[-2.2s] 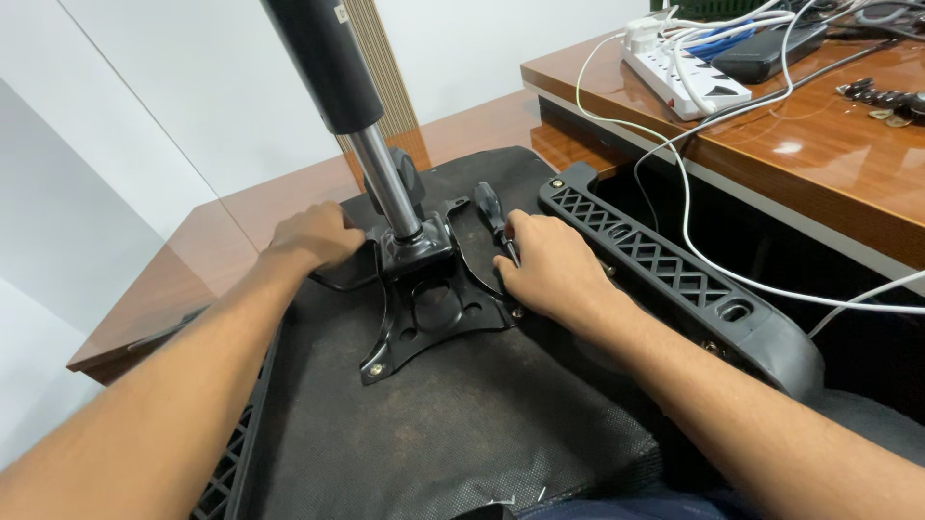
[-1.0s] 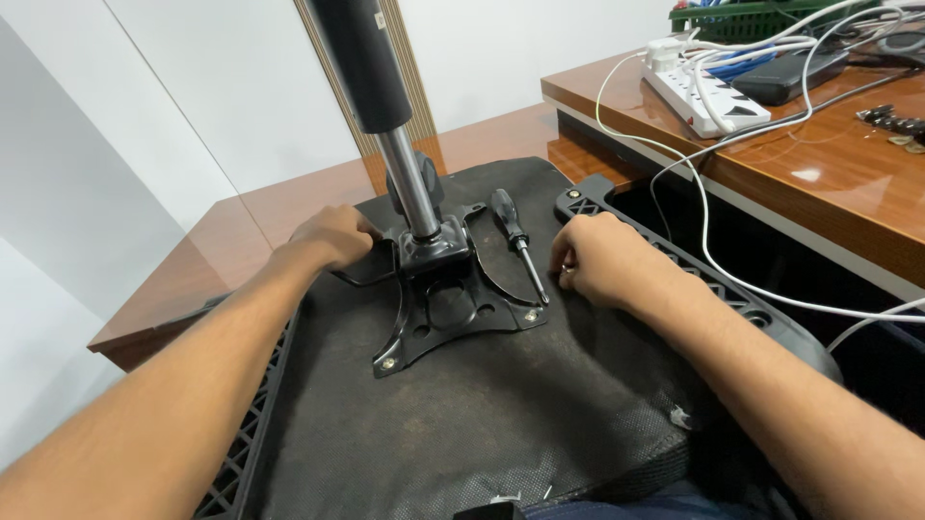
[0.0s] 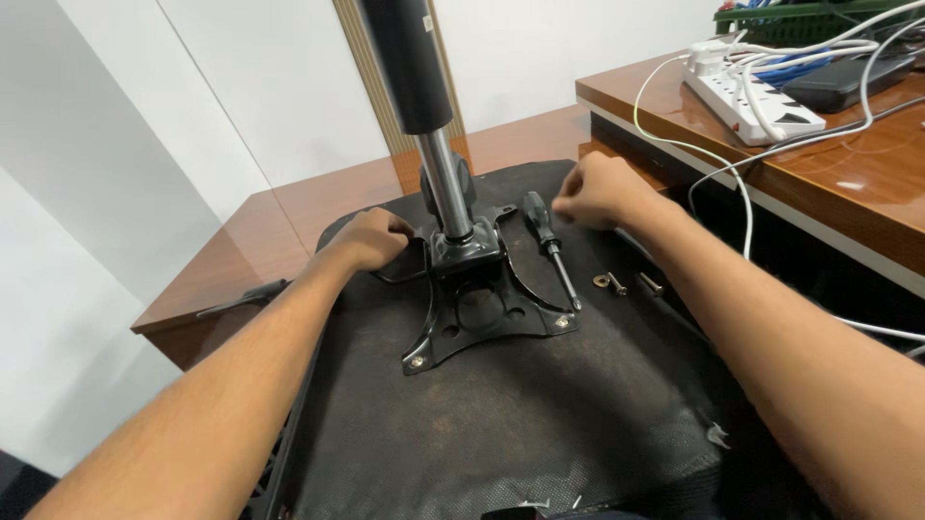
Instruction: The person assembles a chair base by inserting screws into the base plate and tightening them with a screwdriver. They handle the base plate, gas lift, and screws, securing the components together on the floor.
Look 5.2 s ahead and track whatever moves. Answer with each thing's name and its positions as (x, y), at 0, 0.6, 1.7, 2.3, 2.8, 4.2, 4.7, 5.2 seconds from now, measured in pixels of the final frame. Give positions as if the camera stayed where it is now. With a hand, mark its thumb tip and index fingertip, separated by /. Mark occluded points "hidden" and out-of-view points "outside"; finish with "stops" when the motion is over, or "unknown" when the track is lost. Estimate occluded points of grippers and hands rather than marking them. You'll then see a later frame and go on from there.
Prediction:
black-handled screwdriver: (549, 246) (549, 246) (549, 246) (549, 246) (549, 246) (553, 245) (570, 200) (553, 169)
metal screw: (617, 283) (617, 285) (518, 202) (514, 207) hidden (505, 200) stops
left hand: (399, 239)/(409, 230) (400, 239)/(411, 233) (483, 226)/(454, 213) (482, 230)/(456, 215) (479, 232)/(456, 221) (470, 221)/(448, 193) stops
right hand: (557, 210)/(566, 204) (613, 293)/(620, 271) (523, 191)/(519, 183) (518, 200)/(516, 193) (504, 202)/(514, 194) (536, 246)/(579, 243) (555, 192)/(565, 207) (547, 175)/(551, 168)

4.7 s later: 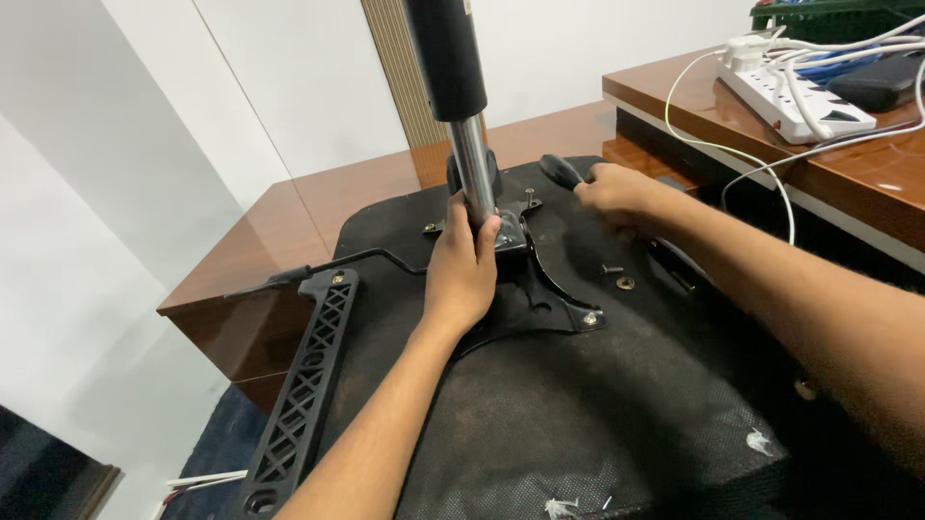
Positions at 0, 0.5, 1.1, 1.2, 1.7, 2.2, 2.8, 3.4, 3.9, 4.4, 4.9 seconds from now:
black-handled screwdriver: (600, 198) (584, 165) (574, 188) (570, 181) (572, 199) (573, 210) (569, 175) (576, 117) (575, 210) (558, 249) (562, 255)
left hand: (494, 218)/(471, 189) (494, 220)/(472, 192) (496, 218)/(472, 189) (495, 219)/(472, 191) (494, 219)/(472, 188) (495, 218)/(472, 190) (492, 220)/(470, 192) (505, 190)/(488, 202) (504, 131)/(498, 172) (489, 151)/(486, 175) (500, 154)/(491, 172)
right hand: (580, 190)/(589, 206) (573, 172)/(576, 165) (565, 192)/(564, 172) (564, 197)/(562, 181) (565, 201)/(566, 185) (562, 207)/(562, 197) (565, 173)/(568, 190) (574, 93)/(577, 97) (530, 192)/(541, 229) (514, 261)/(520, 261) (526, 262)/(530, 260)

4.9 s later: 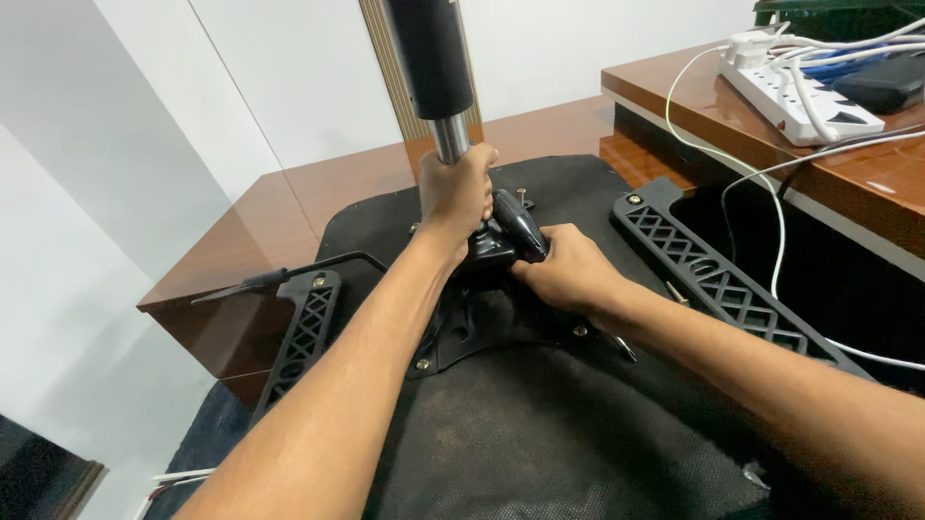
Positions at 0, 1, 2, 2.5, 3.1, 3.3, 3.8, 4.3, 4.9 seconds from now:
black-handled screwdriver: (552, 267) (549, 267) (549, 269) (575, 122) (533, 100) (532, 92) (529, 101) (527, 97) (522, 104)
left hand: (491, 155)/(481, 174) (485, 157)/(481, 177) (485, 159)/(478, 180) (492, 155)/(484, 177) (495, 159)/(482, 188) stops
right hand: (515, 270)/(521, 267) (516, 271)/(522, 258) (509, 273)/(520, 255) (574, 82)/(570, 114) (534, 81)/(542, 3) (533, 68)/outside (528, 85)/(530, 9) (528, 78)/outside (512, 89)/(521, 18)

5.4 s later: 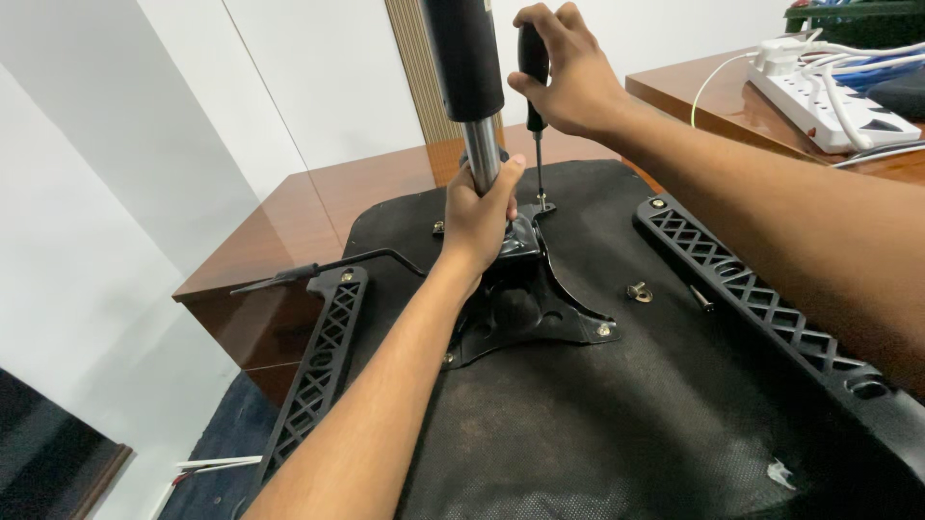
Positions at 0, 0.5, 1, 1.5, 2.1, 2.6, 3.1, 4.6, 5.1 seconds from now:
right hand: (517, 81)/(522, 28) (542, 45)/(532, 24) (527, 68)/(535, 32) (531, 39)/(536, 23) (529, 60)/(543, 55) (547, 38)/(532, 24) (533, 69)/(544, 54) (527, 34)/(521, 19) (538, 64)/(557, 69)

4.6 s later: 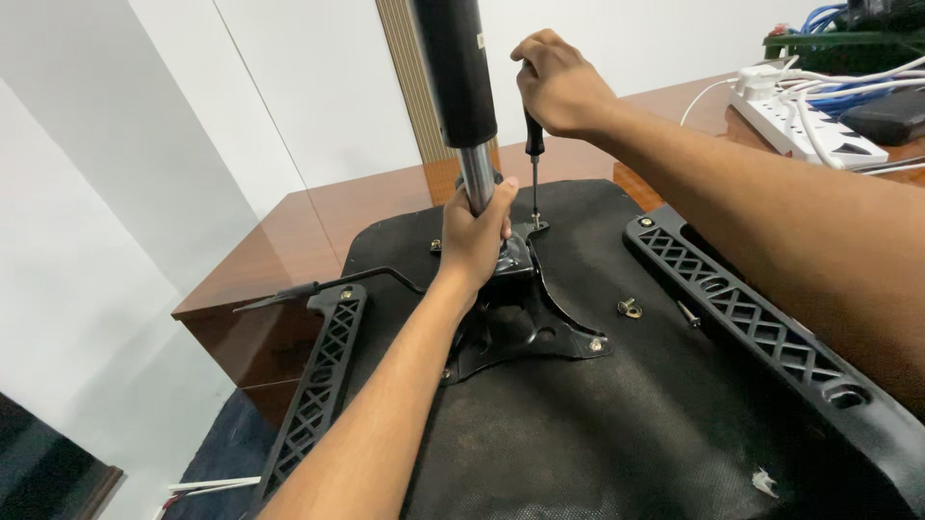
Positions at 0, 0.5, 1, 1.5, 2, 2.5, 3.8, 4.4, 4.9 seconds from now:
right hand: (519, 61)/(514, 47) (530, 87)/(548, 92) (518, 77)/(516, 54) (529, 84)/(534, 88) (525, 69)/(513, 59) (543, 86)/(539, 79) (513, 82)/(524, 87) (515, 99)/(527, 89) (522, 78)/(517, 66)

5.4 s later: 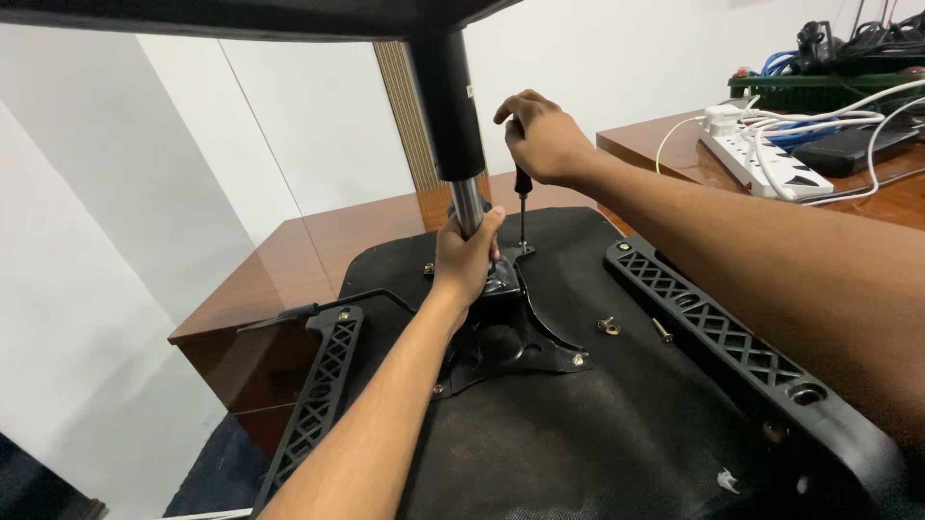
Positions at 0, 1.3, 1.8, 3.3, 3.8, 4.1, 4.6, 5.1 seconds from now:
right hand: (511, 123)/(503, 120) (512, 129)/(517, 129) (511, 116)/(510, 110) (516, 138)/(524, 137) (516, 133)/(529, 134) (523, 139)/(522, 118) (516, 136)/(531, 125) (523, 130)/(530, 126)

